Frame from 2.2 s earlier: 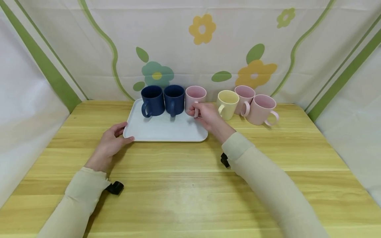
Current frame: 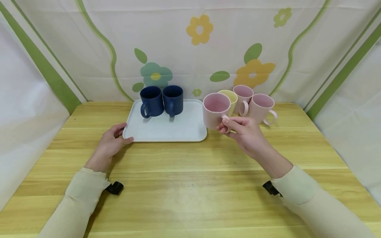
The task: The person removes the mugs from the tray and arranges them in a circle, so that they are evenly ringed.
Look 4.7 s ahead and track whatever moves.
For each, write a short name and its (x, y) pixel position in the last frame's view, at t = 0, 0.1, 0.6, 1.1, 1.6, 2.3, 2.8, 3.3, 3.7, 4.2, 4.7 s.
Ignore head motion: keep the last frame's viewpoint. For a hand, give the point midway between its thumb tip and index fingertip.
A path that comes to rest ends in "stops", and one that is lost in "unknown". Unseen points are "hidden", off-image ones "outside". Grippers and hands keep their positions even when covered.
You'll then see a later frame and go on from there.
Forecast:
pink mug: (216, 110) (219, 112) (236, 119) (250, 123) (258, 123) (261, 126) (262, 126) (263, 126) (262, 125) stops
right hand: (220, 123) (224, 124) (241, 129) (255, 130) (263, 130) (267, 132) (270, 132) (271, 133) (270, 134) (278, 131) (283, 115)

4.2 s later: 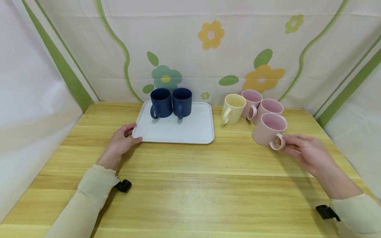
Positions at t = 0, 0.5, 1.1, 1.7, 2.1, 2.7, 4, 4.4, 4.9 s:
right hand: (286, 137) (292, 121) (254, 111) (220, 104) (206, 102) (192, 105) (178, 111) (179, 110) (182, 111)

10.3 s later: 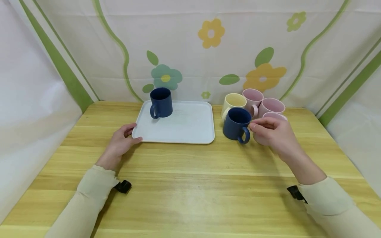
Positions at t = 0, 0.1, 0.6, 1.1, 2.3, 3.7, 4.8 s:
dark blue mug: (161, 102) (161, 102) (161, 102) (161, 102) (161, 102) (165, 106) (182, 103)
right hand: (250, 126) (248, 122) (208, 111) (179, 108) (155, 112) (165, 113) (184, 113)

